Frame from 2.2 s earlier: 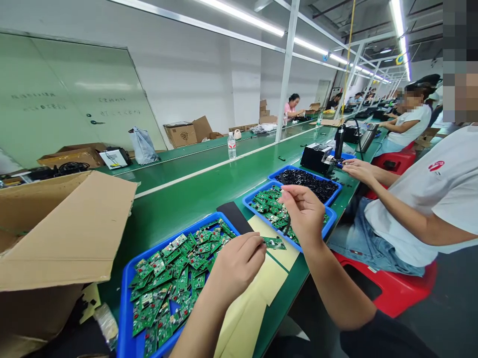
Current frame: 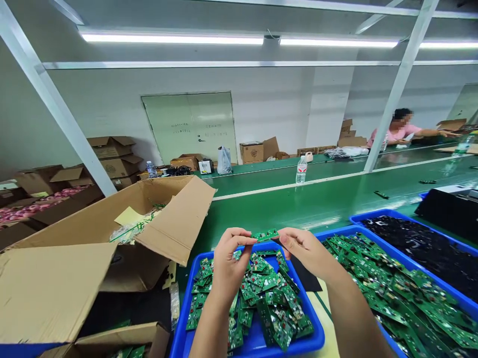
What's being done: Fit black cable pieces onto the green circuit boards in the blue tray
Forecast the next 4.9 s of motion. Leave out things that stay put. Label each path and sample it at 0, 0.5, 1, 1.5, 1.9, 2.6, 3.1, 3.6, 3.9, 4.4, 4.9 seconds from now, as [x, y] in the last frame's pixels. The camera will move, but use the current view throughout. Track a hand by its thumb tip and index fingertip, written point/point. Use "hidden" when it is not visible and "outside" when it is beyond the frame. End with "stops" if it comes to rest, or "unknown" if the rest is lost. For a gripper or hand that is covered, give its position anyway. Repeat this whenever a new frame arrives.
green circuit board: [267, 236] [261, 240] [242, 250] [258, 265] [266, 272] [265, 270] [264, 266] [264, 256] [269, 254] [267, 254] [270, 252]
black flat cable piece: hidden hidden [278, 239] [273, 256] hidden hidden [287, 255] [288, 250] [285, 260] [274, 231] [283, 232]
left hand: [248, 244]/[255, 245] [257, 248]/[250, 229] [238, 236]/[233, 240] [262, 251]/[275, 243] [271, 262]/[285, 246] [273, 252]/[288, 246] [270, 250]/[280, 247] [268, 247]/[277, 258] [271, 254]/[275, 277] [269, 252]/[269, 279] [269, 266]/[275, 234]
right hand: [277, 236]/[273, 247] [275, 235]/[276, 243] [283, 239]/[274, 237] [290, 274]/[275, 270] [289, 275]/[268, 269] [291, 268]/[271, 264] [280, 254]/[272, 250] [280, 247]/[272, 247] [282, 244]/[273, 244] [281, 244]/[270, 223] [281, 252]/[278, 253]

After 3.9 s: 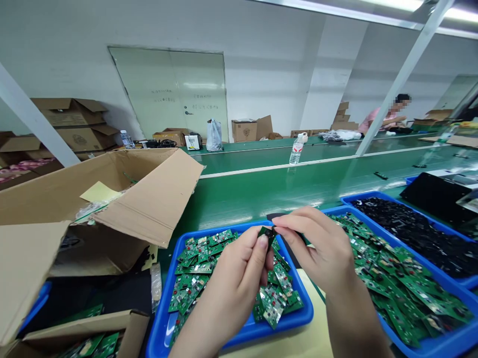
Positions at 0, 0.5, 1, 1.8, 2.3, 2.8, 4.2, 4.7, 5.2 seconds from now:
black flat cable piece: [287, 247] [272, 211] [286, 212] [344, 240] [306, 268] [315, 281] [279, 232] [295, 244] [299, 241]
left hand: [269, 238]/[272, 266] [266, 236]/[265, 269] [266, 254]/[276, 215] [277, 248]/[280, 219] [272, 246]/[275, 220] [263, 238]/[280, 229] [280, 243]/[271, 220] [275, 252]/[270, 224] [273, 256]/[280, 229]
right hand: [282, 227]/[271, 227] [281, 227]/[274, 200] [282, 237]/[279, 238] [291, 243]/[286, 241] [290, 251]/[277, 242] [284, 252]/[272, 229] [278, 236]/[275, 238] [278, 244]/[276, 246] [280, 238]/[280, 244]

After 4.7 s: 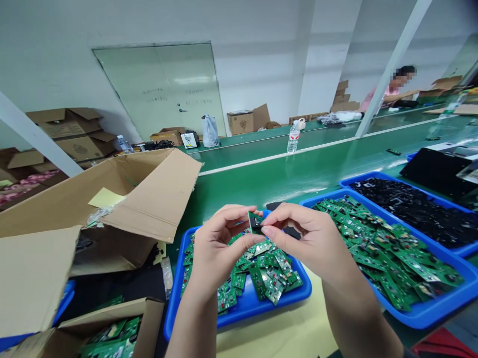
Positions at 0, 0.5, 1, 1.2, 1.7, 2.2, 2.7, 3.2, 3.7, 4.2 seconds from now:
green circuit board: [251, 223] [256, 225] [250, 236] [250, 235] [254, 232] [250, 244] [252, 220] stops
black flat cable piece: [280, 229] [282, 226] [272, 224] [274, 225] [267, 222] [271, 212] [273, 216] [276, 232] [278, 235] [266, 234]
left hand: [263, 237]/[255, 213] [262, 240]/[262, 216] [250, 224]/[267, 214] [250, 220]/[268, 221] [257, 225]/[256, 255] [256, 226]/[257, 256] [255, 229]/[258, 201] [256, 226]/[252, 207] [256, 226]/[253, 209] [251, 224]/[251, 209]
right hand: [265, 230]/[263, 232] [267, 224]/[265, 230] [263, 222]/[259, 226] [265, 222]/[257, 225] [276, 216]/[258, 220] [267, 222]/[240, 225] [268, 224]/[258, 209] [266, 227]/[255, 231] [265, 233]/[255, 232] [272, 227]/[261, 210]

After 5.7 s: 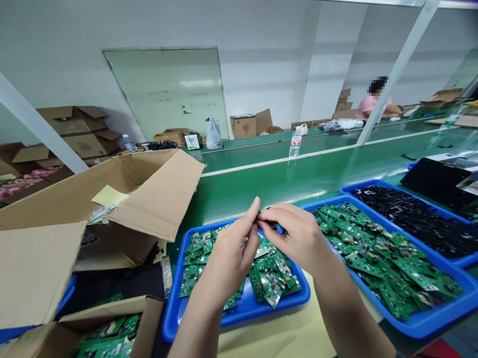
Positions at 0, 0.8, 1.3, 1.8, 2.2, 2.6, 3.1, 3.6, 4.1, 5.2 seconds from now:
green circuit board: [256, 222] [278, 234] [260, 225] [252, 220] [253, 215] [288, 201] hidden hidden hidden hidden
black flat cable piece: [270, 221] [321, 193] [298, 220] [286, 220] [284, 214] [307, 195] [379, 201] [343, 202] [285, 202] hidden
green circuit board: hidden hidden hidden hidden hidden hidden hidden hidden [220, 225] [236, 229]
left hand: [255, 229]/[261, 197] [263, 231]/[275, 207] [240, 217]/[243, 198] [234, 211]/[236, 203] [236, 208]/[237, 207] [247, 226]/[248, 219] [248, 266]/[251, 266] [245, 255]/[249, 252] [219, 212]/[215, 204] [262, 230]/[247, 207]
right hand: [264, 221]/[255, 227] [321, 184]/[322, 186] [278, 230]/[286, 220] [268, 231]/[279, 217] [264, 217]/[274, 208] [297, 200]/[304, 194] [367, 195]/[373, 194] [364, 196]/[369, 197] [279, 205]/[279, 202] unknown

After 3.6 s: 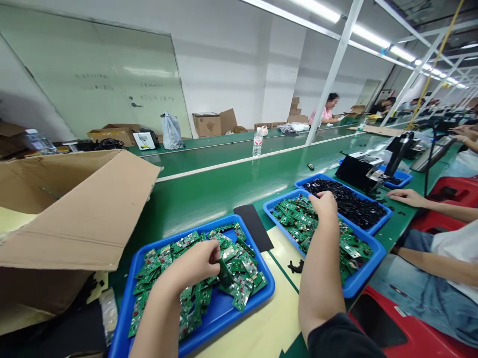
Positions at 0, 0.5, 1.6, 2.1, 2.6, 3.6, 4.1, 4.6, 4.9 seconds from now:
black flat cable piece: [297, 199] [246, 207] hidden hidden [240, 239] [237, 235] [237, 236] [238, 232] [232, 220]
green circuit board: hidden [173, 246] [192, 247] [207, 250] [202, 245] [211, 243] [212, 243] [213, 241] [211, 236]
left hand: [211, 269]/[214, 265] [170, 231]/[166, 220] [219, 246]/[205, 220] [231, 252]/[221, 224] [226, 244]/[217, 223] [218, 234]/[229, 216] [218, 228]/[229, 215] [217, 224]/[230, 218] [219, 223]/[219, 247]
right hand: [312, 192]/[316, 193] [240, 211]/[241, 208] unknown

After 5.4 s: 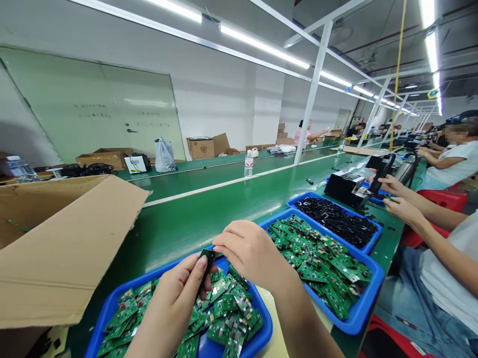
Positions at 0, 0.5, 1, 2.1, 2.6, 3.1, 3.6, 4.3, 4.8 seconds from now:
black flat cable piece: [217, 253] [213, 256] [211, 243] [207, 237] [208, 236] [210, 238] [208, 234] [206, 242] [222, 243]
green circuit board: [205, 266] [200, 274] [197, 276] [191, 273] [193, 274] [193, 275] [192, 272] [199, 264] [207, 267]
left hand: [217, 258]/[210, 288] [213, 263]/[207, 293] [209, 264]/[203, 294] [199, 262]/[210, 251] [201, 261]/[213, 251] [204, 262]/[214, 253] [201, 259]/[210, 247] [205, 265]/[211, 240] [213, 275]/[216, 244]
right hand: [215, 245]/[216, 252] [212, 247]/[210, 256] [211, 251]/[198, 248] [237, 237]/[230, 242] [234, 243]/[228, 247] [239, 236]/[233, 242] [226, 250]/[217, 255] [212, 253]/[207, 249] [222, 256]/[219, 264]

